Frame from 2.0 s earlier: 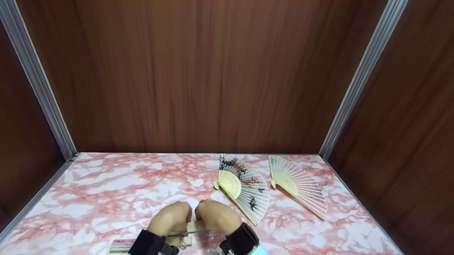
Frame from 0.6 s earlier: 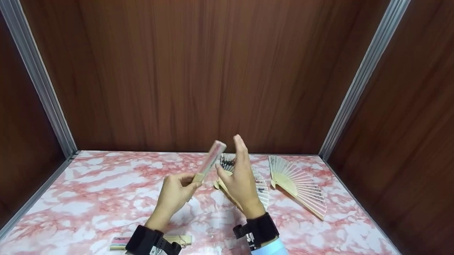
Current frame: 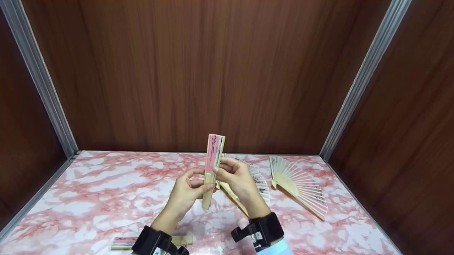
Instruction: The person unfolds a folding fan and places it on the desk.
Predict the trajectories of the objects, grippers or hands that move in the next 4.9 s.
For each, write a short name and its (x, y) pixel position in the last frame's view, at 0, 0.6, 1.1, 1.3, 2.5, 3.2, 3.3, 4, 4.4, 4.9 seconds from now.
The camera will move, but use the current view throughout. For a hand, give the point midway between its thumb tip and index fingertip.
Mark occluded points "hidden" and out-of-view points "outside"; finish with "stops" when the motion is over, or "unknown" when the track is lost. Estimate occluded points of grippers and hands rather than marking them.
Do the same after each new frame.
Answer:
pink and pale blue folding fan: (211, 170) (213, 171) (214, 170) (213, 168) (211, 165) (211, 161) (211, 161) (212, 158) (212, 156) (210, 153)
left hand: (216, 177) (215, 176) (215, 176) (213, 174) (208, 173) (205, 171) (205, 171) (203, 170) (202, 169) (198, 167)
right hand: (216, 163) (217, 164) (218, 164) (219, 164) (224, 163) (228, 160) (228, 160) (232, 159) (234, 159) (237, 157)

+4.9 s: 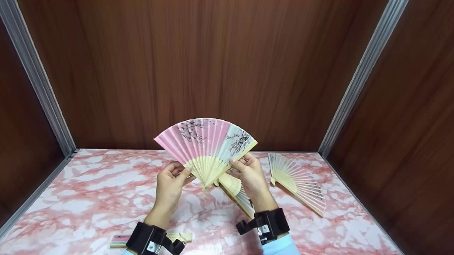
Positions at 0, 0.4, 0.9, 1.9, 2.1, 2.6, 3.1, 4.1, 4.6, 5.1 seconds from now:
pink and pale blue folding fan: (206, 149) (205, 147) (203, 143) (200, 139) (199, 136) (199, 135) (203, 137) (196, 138) (182, 137) (168, 137)
left hand: (195, 163) (192, 164) (188, 162) (182, 158) (182, 158) (181, 158) (184, 158) (196, 161) (178, 155) (157, 149)
right hand: (234, 154) (235, 153) (236, 152) (237, 151) (238, 151) (239, 152) (230, 155) (223, 156) (225, 158) (219, 168)

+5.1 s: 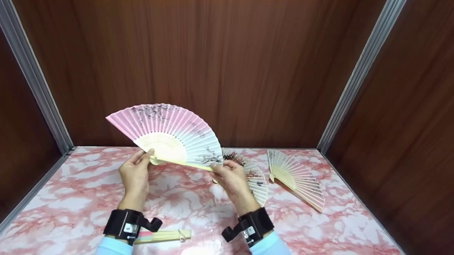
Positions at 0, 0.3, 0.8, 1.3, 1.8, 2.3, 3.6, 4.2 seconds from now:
pink and pale blue folding fan: (167, 134) (167, 149) (169, 171) (175, 177) (177, 178) (179, 180) (182, 177) (182, 177)
left hand: (155, 145) (149, 151) (150, 163) (156, 170) (157, 170) (158, 172) (159, 169) (165, 167)
right hand: (218, 165) (206, 181) (190, 202) (189, 206) (191, 210) (192, 210) (197, 207) (199, 206)

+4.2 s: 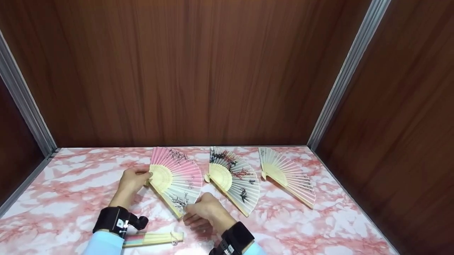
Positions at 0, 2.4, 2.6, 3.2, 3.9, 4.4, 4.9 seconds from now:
pink and pale blue folding fan: (145, 239) (148, 232) (152, 206) (173, 192) (206, 156) (199, 156) (200, 168)
left hand: (155, 168) (172, 223) (172, 213) (181, 197) (183, 151) (203, 157) (205, 165)
right hand: (190, 207) (184, 219) (189, 202) (201, 188) (210, 161) (202, 164) (207, 162)

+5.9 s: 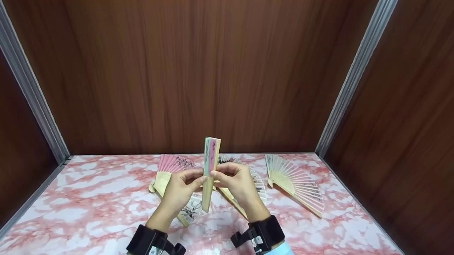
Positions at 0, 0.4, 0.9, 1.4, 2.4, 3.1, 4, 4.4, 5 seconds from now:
pink and pale blue folding fan: (209, 175) (210, 175) (211, 174) (211, 174) (210, 170) (209, 167) (210, 163) (210, 161) (209, 160)
left hand: (212, 172) (212, 173) (213, 173) (213, 174) (207, 172) (205, 171) (201, 170) stops
right hand: (216, 169) (216, 170) (217, 170) (217, 169) (218, 166) (221, 164) (227, 163) (229, 162) (232, 161)

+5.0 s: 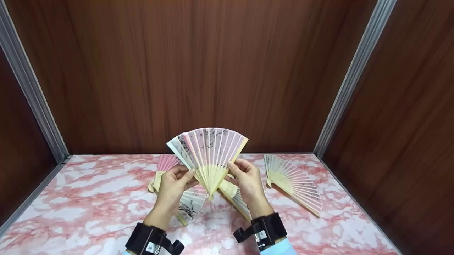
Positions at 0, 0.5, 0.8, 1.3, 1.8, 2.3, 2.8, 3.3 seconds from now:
pink and pale blue folding fan: (209, 159) (209, 156) (208, 156) (209, 152) (206, 147) (205, 138) (206, 139) hidden
left hand: (198, 168) (197, 167) (195, 167) (193, 166) (188, 164) (183, 161) (188, 162) unknown
right hand: (231, 160) (234, 158) (234, 159) (237, 158) (240, 159) (244, 157) (245, 158) unknown

